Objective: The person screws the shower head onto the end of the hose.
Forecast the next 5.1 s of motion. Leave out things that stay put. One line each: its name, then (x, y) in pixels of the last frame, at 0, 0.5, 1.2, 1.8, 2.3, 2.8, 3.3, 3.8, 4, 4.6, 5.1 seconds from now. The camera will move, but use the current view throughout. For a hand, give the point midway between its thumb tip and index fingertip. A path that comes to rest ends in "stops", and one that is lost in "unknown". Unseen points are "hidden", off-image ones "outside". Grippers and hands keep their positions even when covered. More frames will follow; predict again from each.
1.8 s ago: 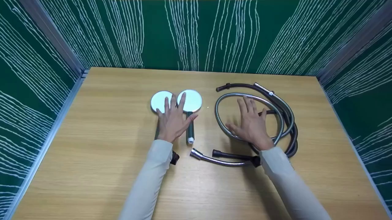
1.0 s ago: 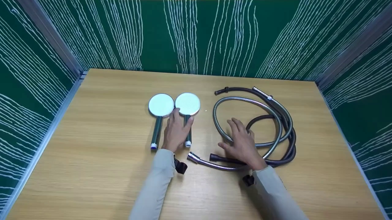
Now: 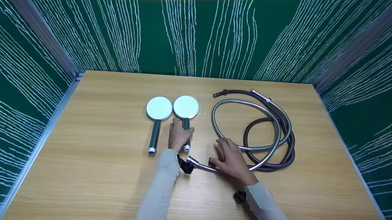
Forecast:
chrome shower head with white face: (186, 117) (186, 117) (186, 118) (188, 118) (189, 121) (190, 117) (180, 117) (174, 120) stops
left hand: (195, 122) (193, 125) (198, 128) (201, 127) (199, 127) (201, 124) (196, 123) (193, 123) stops
right hand: (221, 148) (220, 154) (221, 158) (221, 159) (222, 160) (223, 159) (224, 152) (224, 143) (224, 141) (222, 137) (222, 134)

